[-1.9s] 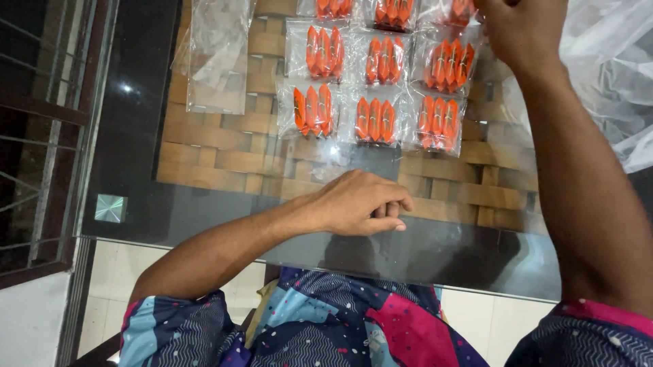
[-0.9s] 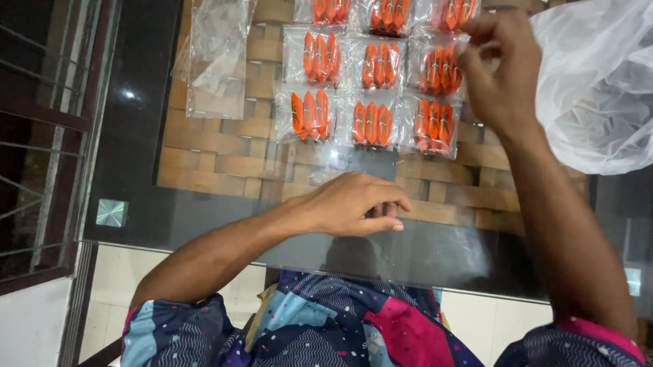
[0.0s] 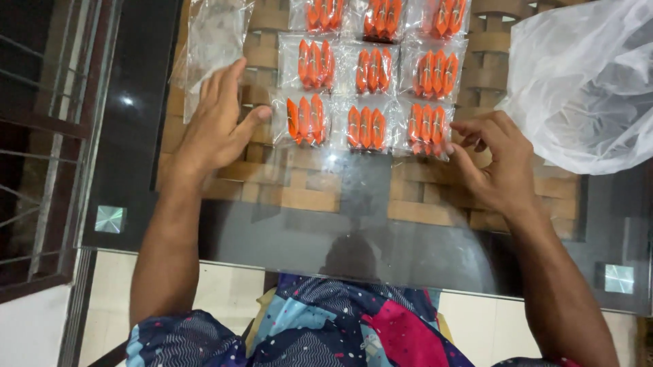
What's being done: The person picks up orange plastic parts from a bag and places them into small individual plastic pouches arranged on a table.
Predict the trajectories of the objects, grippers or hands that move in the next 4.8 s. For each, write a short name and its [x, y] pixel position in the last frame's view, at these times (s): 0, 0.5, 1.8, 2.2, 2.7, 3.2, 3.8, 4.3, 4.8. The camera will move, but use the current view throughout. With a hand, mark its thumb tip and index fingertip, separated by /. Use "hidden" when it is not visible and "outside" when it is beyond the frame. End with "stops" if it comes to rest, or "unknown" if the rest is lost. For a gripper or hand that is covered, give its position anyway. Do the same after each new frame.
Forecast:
stack of empty clear plastic pouches: [214, 55] [214, 55] [214, 56] [218, 62] [216, 69] [214, 55] [211, 44] [226, 38] [208, 45]
left hand: [268, 110]/[242, 60] [277, 117]/[255, 71] [250, 118]/[235, 82] [244, 99]/[221, 60] [237, 122]/[202, 98] [233, 113]/[214, 88] [223, 101]/[219, 76] [247, 71]/[216, 16] [259, 54]/[245, 11]
right hand: [448, 142]/[452, 126] [456, 140]/[465, 110] [431, 166]/[453, 111] [430, 169]/[452, 111] [431, 170]/[451, 109] [431, 170]/[450, 110] [433, 167]/[451, 110] stops

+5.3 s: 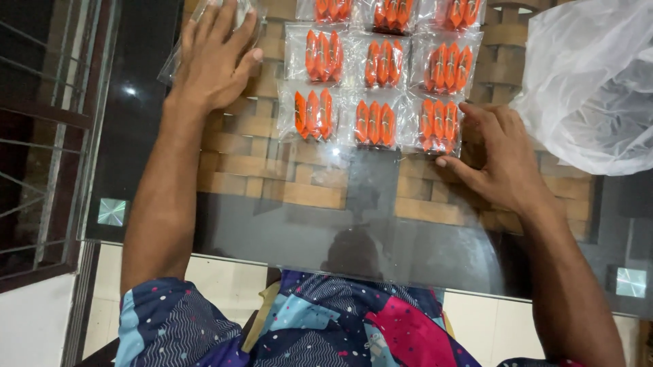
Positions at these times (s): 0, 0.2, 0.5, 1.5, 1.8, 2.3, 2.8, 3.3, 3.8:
left hand: [257, 52]/[254, 13] [259, 52]/[254, 12] [275, 55]/[262, 10] [259, 34]/outside [252, 47]/[221, 17] [250, 44]/outside [238, 56]/[202, 2] [233, 34]/[202, 6] [231, 25]/[200, 2]

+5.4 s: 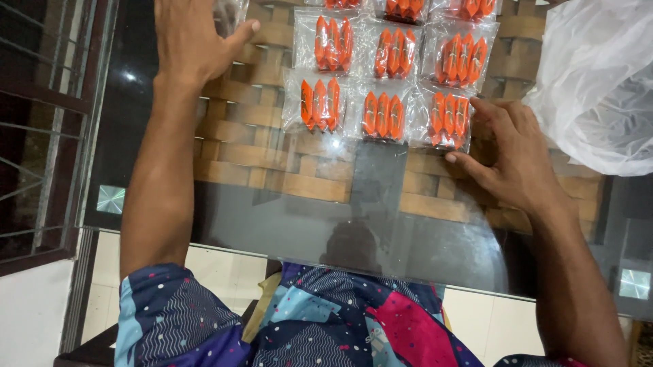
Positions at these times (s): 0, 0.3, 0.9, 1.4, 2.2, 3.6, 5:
stack of empty clear plastic pouches: hidden [226, 14] [231, 14] [217, 12] [227, 14] outside outside
right hand: [451, 157]/[471, 99] [450, 157]/[471, 99] [450, 157]/[472, 98] [450, 158]/[477, 97] [451, 158]/[477, 97] [463, 143]/[515, 84] [465, 135]/[498, 91]

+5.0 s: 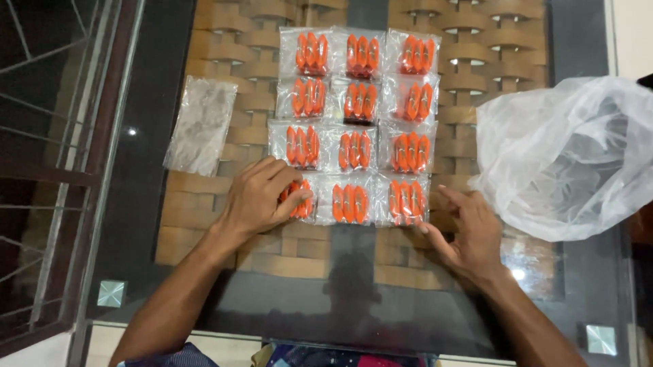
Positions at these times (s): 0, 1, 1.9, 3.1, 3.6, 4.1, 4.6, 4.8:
clear pouch of orange clips: [404, 201] [404, 201] [406, 202] [405, 200] [404, 208] [402, 212] [408, 222] [411, 230]
left hand: [310, 190]/[298, 184] [341, 220]/[340, 197] [342, 229]/[344, 203] [337, 232]/[338, 197] [335, 230]/[338, 198] [336, 233]/[338, 198] [347, 243]/[347, 210] [355, 254]/[356, 220]
right hand: [421, 224]/[442, 187] [423, 187]/[439, 170] [392, 223]/[412, 181] [399, 222]/[425, 178] [396, 220]/[416, 195] [397, 224]/[418, 192] [402, 237]/[416, 219] [410, 240]/[419, 224]

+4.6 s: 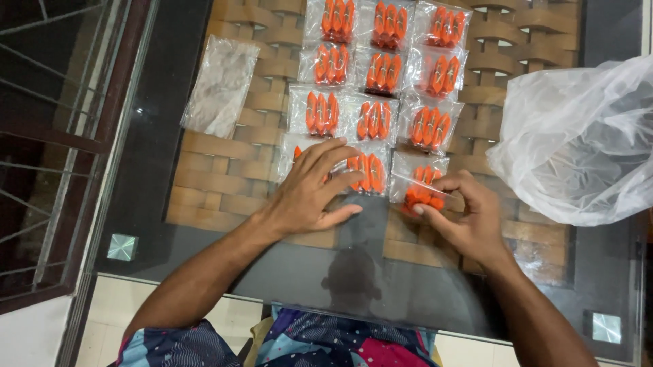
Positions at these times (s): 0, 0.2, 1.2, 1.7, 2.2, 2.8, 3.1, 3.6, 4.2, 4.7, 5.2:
clear pouch of orange clips: [422, 196] [425, 203] [393, 220] [395, 214] [393, 214] [390, 216] [391, 214] [391, 210] [395, 221] [393, 217] [375, 168]
left hand: [363, 207]/[364, 174] [370, 219]/[374, 183] [379, 233]/[380, 214] [375, 224]/[373, 208] [376, 225]/[374, 187] [373, 224]/[376, 187] [372, 222]/[375, 202] [372, 219]/[379, 195] [368, 223]/[353, 187] [373, 225]/[360, 197] [364, 179]/[357, 169]
right hand: [417, 208]/[433, 190] [425, 211]/[436, 196] [385, 234]/[382, 216] [383, 231]/[385, 212] [383, 227]/[383, 216] [382, 228]/[387, 233] [382, 233]/[386, 232] [390, 225]/[391, 230] [402, 229]/[389, 199] [396, 226]/[390, 198] [373, 262]/[401, 230]

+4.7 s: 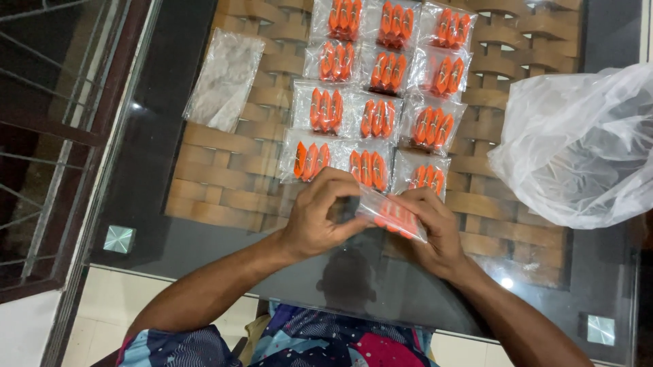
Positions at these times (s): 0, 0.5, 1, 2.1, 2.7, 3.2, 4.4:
clear pouch of orange clips: [395, 216] [380, 166] [390, 81] [423, 100] [411, 179] [402, 190] [385, 192]
left hand: [376, 222]/[364, 194] [370, 176]/[362, 166] [383, 99]/[372, 108] [403, 103]/[392, 107] [390, 182]/[391, 161] [389, 200]/[390, 172] [377, 208]/[371, 161]
right hand: [398, 224]/[393, 196] [375, 259]/[404, 227] [277, 304]/[284, 246] [290, 291]/[288, 254] [402, 197]/[410, 172] [393, 212]/[410, 179] [395, 214]/[400, 211]

